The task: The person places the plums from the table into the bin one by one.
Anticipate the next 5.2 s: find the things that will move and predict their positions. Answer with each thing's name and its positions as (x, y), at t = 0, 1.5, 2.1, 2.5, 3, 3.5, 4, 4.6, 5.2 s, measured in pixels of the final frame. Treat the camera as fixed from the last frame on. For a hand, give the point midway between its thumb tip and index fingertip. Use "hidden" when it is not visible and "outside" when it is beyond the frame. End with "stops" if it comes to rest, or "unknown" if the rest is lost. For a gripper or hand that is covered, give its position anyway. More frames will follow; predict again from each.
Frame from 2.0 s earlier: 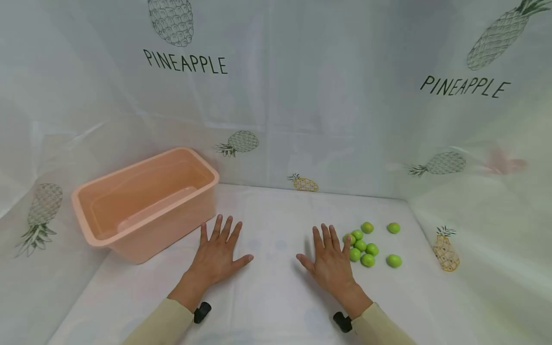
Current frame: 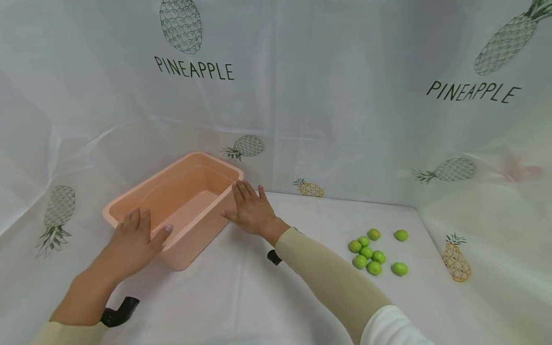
pink plastic bin: (177, 209) (212, 215) (214, 218) (236, 227) (267, 238) (282, 238) (285, 237) stops
left hand: (152, 220) (173, 209) (185, 199) (206, 213) (234, 226) (251, 219) (255, 204) (255, 203) unknown
right hand: (226, 199) (251, 194) (256, 196) (276, 202) (309, 214) (323, 214) (325, 212) (334, 213) (407, 242)

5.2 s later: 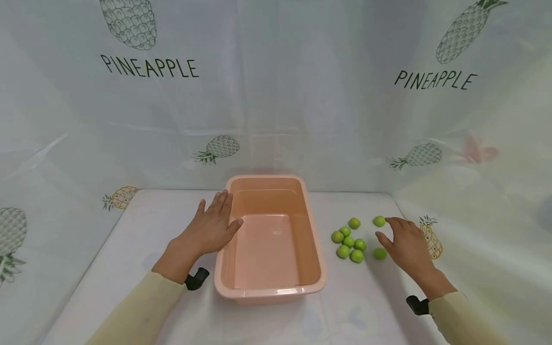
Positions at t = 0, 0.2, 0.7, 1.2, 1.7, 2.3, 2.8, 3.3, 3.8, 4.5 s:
green plum: (380, 253) (380, 253) (380, 253) (379, 253) (382, 245) (372, 226) (338, 199) (281, 212) (268, 219) (265, 220)
right hand: (387, 231) (393, 241) (388, 256) (387, 257) (389, 250) (378, 230) (344, 204) (285, 214) (271, 224) (269, 224)

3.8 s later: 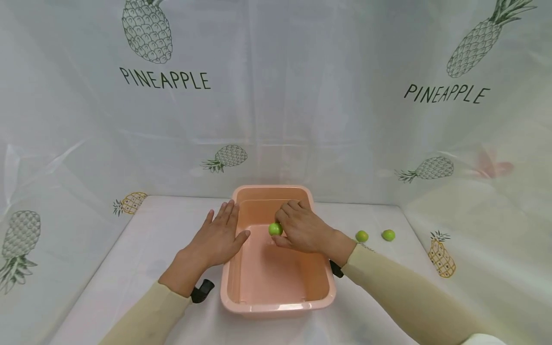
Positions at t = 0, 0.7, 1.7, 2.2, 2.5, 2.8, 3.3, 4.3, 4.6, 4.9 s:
green plum: (275, 229) (272, 230) (265, 254) stops
right hand: (278, 233) (276, 234) (278, 229) (302, 212) (345, 209) (381, 221) (400, 238) stops

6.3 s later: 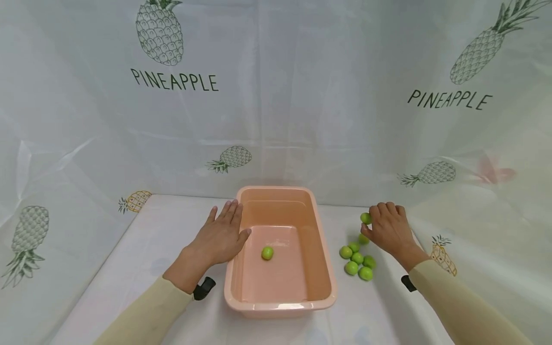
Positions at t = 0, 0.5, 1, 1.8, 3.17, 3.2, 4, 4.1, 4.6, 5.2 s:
green plum: (366, 218) (346, 211) (320, 204) (285, 219) (281, 219) (281, 220) (274, 244) stops
right hand: (376, 224) (356, 215) (327, 207) (290, 222) (286, 222) (286, 222) (291, 213) (294, 211) (334, 218) (367, 255)

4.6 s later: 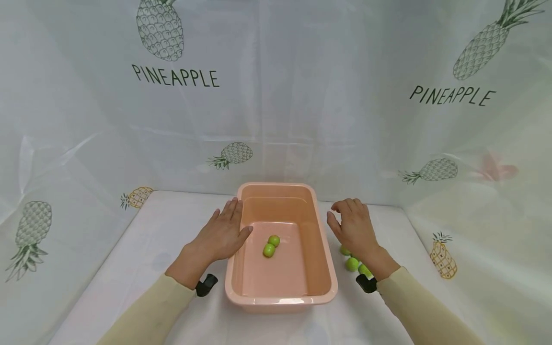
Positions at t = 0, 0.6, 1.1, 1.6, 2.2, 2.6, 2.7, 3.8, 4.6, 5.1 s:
green plum: (365, 269) (365, 269) (365, 269) (365, 269) (365, 263) (364, 255) (363, 254) (338, 217) (300, 203) (287, 211)
right hand: (335, 215) (367, 252) (371, 270) (372, 273) (372, 268) (371, 261) (370, 259) (344, 221) (304, 207) (291, 214)

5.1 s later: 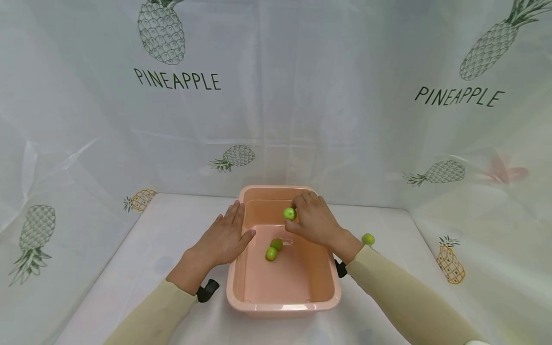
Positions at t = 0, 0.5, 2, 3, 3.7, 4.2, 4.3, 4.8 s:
green plum: (290, 214) (291, 214) (276, 226) stops
right hand: (293, 218) (296, 218) (323, 211) (384, 262) (383, 266) (382, 267) (382, 267) (387, 267)

